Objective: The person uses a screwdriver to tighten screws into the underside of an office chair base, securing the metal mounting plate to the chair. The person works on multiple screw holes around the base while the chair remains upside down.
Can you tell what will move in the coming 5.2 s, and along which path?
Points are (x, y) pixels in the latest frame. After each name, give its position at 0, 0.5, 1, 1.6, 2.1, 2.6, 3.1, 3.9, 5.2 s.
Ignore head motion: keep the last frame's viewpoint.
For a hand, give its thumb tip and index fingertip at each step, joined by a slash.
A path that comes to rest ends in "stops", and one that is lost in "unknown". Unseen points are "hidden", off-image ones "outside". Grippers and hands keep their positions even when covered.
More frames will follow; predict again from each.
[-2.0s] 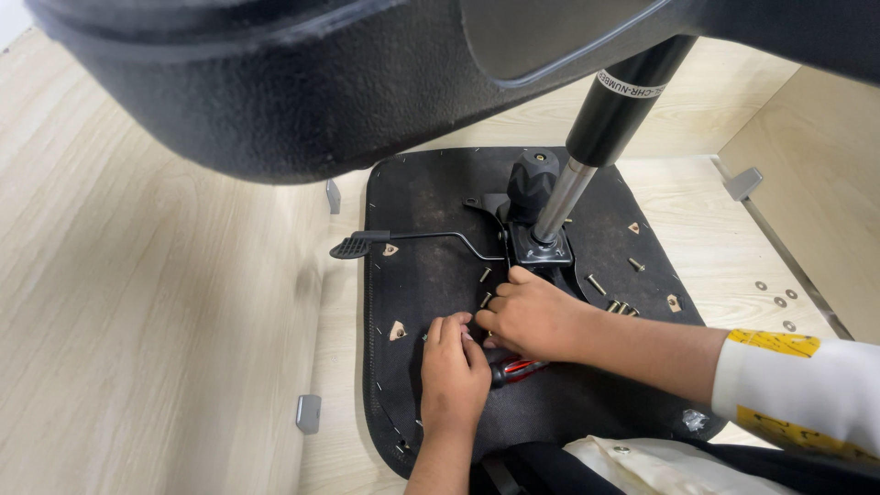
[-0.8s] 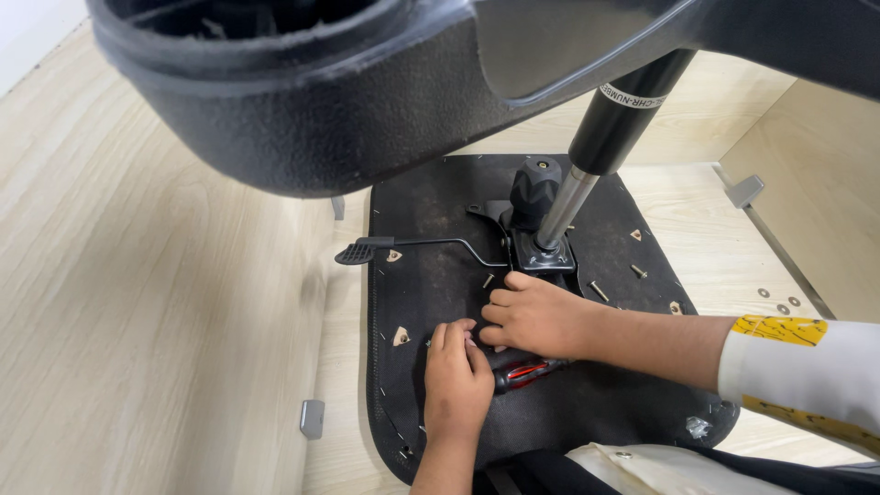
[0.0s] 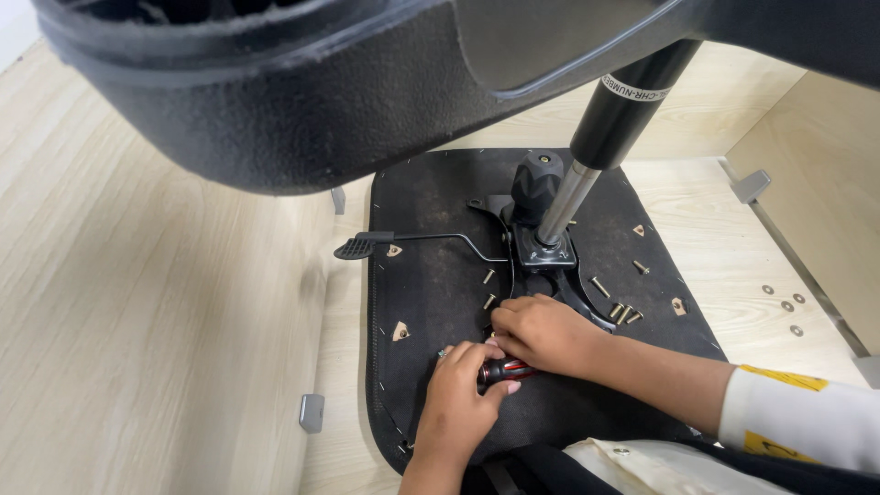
red and black screwdriver: (510, 368) (482, 295) (552, 309) (542, 309) (538, 305) (513, 296) (528, 296) (532, 292) (515, 289)
left hand: (518, 384)/(499, 352) (480, 289)/(455, 255) (548, 323)/(543, 285) (543, 322)/(532, 289) (543, 313)/(526, 278) (530, 311)/(498, 278) (516, 324)/(484, 277) (514, 323)/(499, 282) (515, 316)/(501, 284)
right hand: (496, 343)/(507, 337) (527, 350)/(521, 339) (528, 346)/(523, 338) (520, 350)/(515, 340) (516, 347)/(511, 336) (505, 346)/(496, 323) (512, 345)/(506, 325) (507, 347)/(503, 330) (505, 333)/(502, 321)

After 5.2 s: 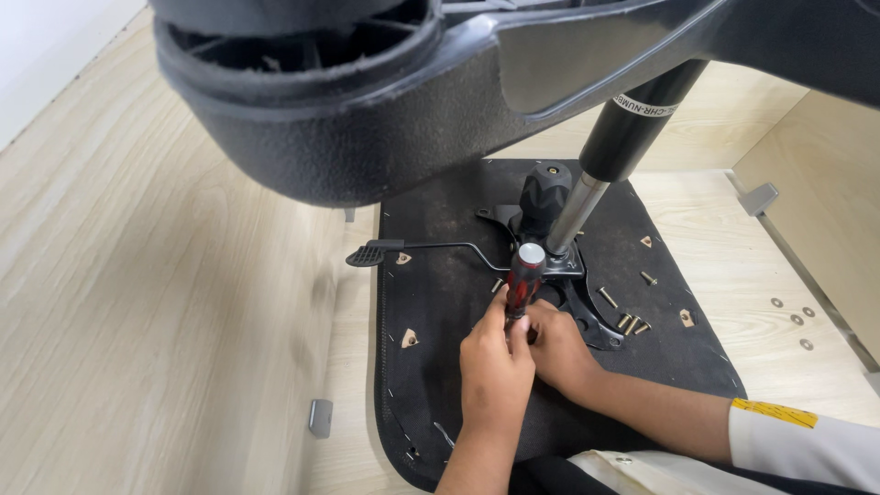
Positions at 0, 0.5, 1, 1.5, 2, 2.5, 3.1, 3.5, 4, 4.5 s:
red and black screwdriver: (521, 292) (516, 291) (533, 285) (549, 287) (525, 282) (514, 306) (506, 282) (511, 287) (517, 297) (504, 290)
left hand: (520, 318)/(507, 286) (510, 317)/(500, 280) (531, 321)/(515, 296) (529, 322)/(523, 309) (524, 314)/(511, 306) (512, 323)/(509, 307) (507, 321)/(502, 314) (507, 328)/(503, 311) (502, 336)/(502, 314) (509, 334)/(501, 331)
right hand: (510, 336)/(508, 324) (513, 345)/(504, 322) (512, 341)/(508, 325) (512, 345)/(511, 331) (499, 347)/(499, 330) stops

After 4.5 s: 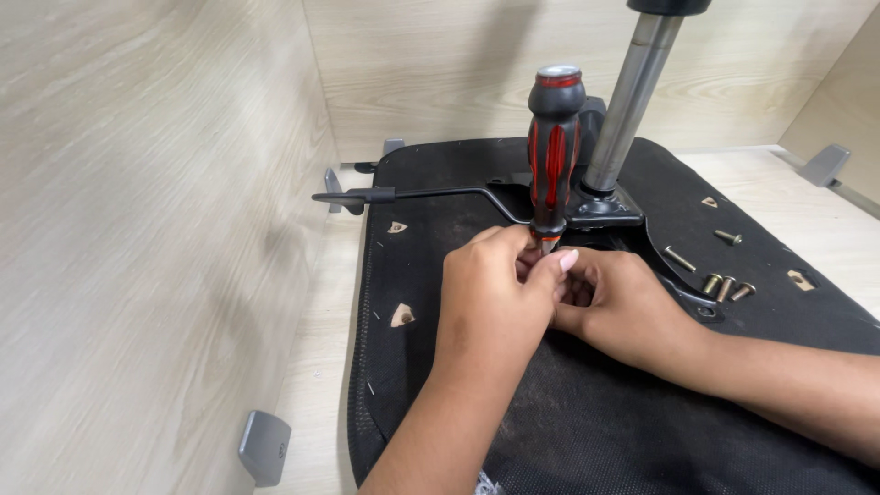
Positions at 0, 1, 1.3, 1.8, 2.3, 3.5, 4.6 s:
red and black screwdriver: (551, 186) (535, 236) (530, 228) (518, 243) (532, 226) (567, 173) (558, 183)
left hand: (568, 256)/(552, 261) (559, 268)/(544, 254) (556, 265)/(543, 253) (559, 266)/(538, 255) (556, 265)/(543, 262) (562, 260)/(569, 252) (581, 255)/(565, 236)
right hand: (544, 307)/(549, 294) (540, 295)/(535, 280) (542, 297)/(545, 286) (550, 299)/(540, 278) (546, 299)/(535, 274) (540, 323)/(540, 291) (561, 295)/(545, 275)

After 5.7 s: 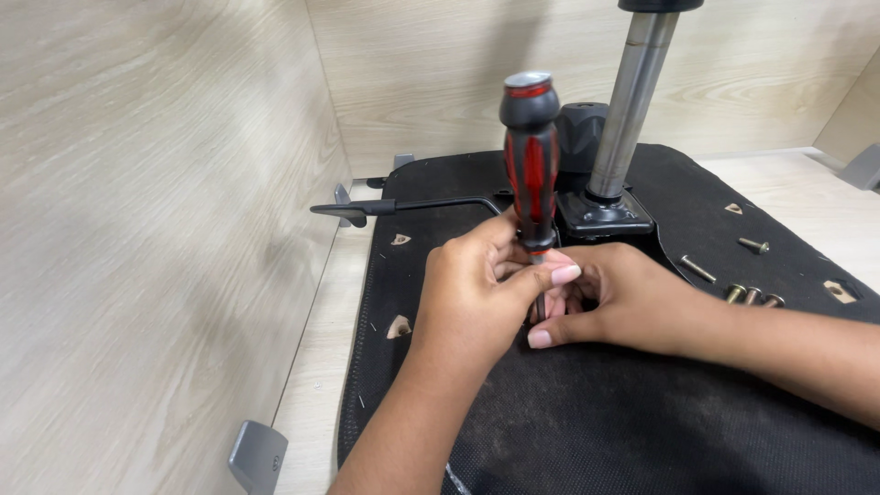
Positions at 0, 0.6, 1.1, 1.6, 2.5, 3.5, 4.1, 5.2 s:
red and black screwdriver: (533, 190) (537, 183) (560, 187) (567, 184) (563, 197) (553, 184) (532, 182) (542, 188)
left hand: (572, 266)/(552, 212) (561, 248)/(536, 198) (582, 205)/(545, 156) (551, 193)/(577, 172) (529, 157)/(603, 197) (574, 254)/(537, 191) (554, 249)/(559, 189) (559, 249)/(544, 208)
right hand: (533, 339)/(511, 291) (546, 297)/(525, 275) (546, 309)/(552, 297) (542, 314)/(558, 303) (548, 316)/(547, 309) (535, 318)/(559, 301) (542, 307)/(530, 291) (539, 306)/(531, 295)

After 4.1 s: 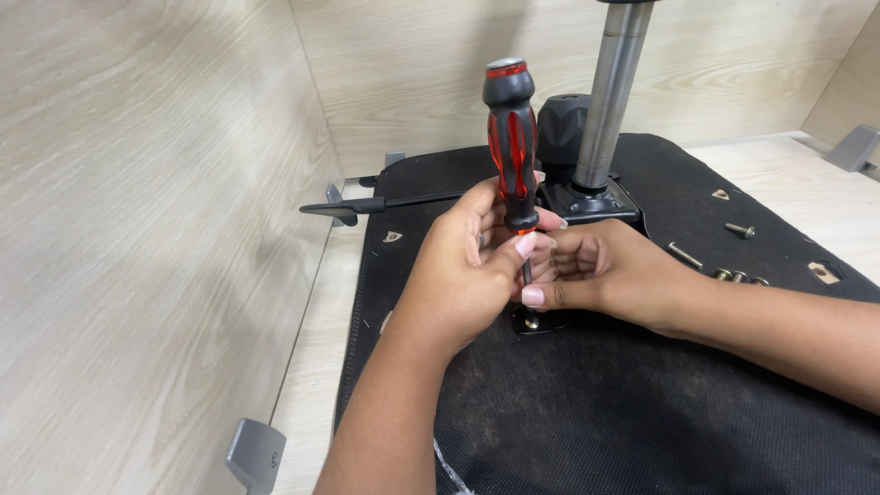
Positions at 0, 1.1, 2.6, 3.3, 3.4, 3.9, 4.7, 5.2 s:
red and black screwdriver: (516, 172) (526, 177) (587, 191) (526, 181) (529, 180) (532, 177) (520, 180) (520, 181)
left hand: (539, 237)/(542, 178) (543, 237)/(529, 197) (569, 258)/(579, 216) (555, 248)/(527, 202) (558, 246)/(529, 199) (546, 245)/(549, 226) (539, 245)/(536, 216) (544, 253)/(534, 225)
right hand: (530, 295)/(518, 281) (527, 295)/(519, 284) (530, 317)/(528, 281) (531, 310)/(519, 290) (528, 312)/(518, 289) (525, 314)/(520, 285) (526, 301)/(516, 283) (527, 303)/(515, 278)

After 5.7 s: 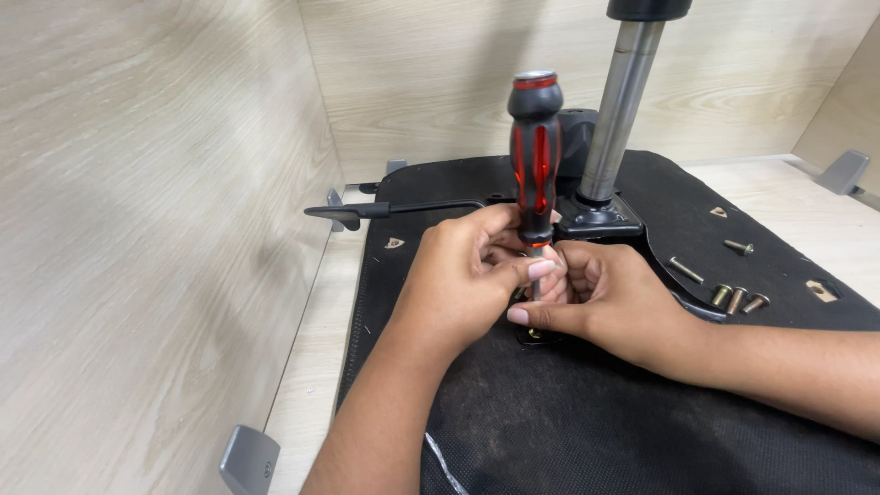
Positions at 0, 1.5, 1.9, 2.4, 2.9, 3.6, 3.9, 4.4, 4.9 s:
red and black screwdriver: (535, 186) (429, 151) (433, 154) (437, 159) (449, 179) (513, 193) stops
left hand: (547, 265)/(547, 224) (494, 204)/(459, 149) (494, 211)/(462, 158) (498, 213)/(468, 157) (505, 235)/(486, 175) (546, 263)/(532, 222) (548, 262)/(535, 228) (547, 259)/(533, 220) (545, 268)/(529, 230)
right hand: (523, 316)/(515, 280) (560, 343)/(528, 328) (541, 349)/(514, 330) (545, 341)/(524, 324) (535, 297)/(547, 289) (532, 337)/(524, 314) (532, 340)/(521, 312) (537, 343)/(522, 309) (537, 345)/(519, 312)

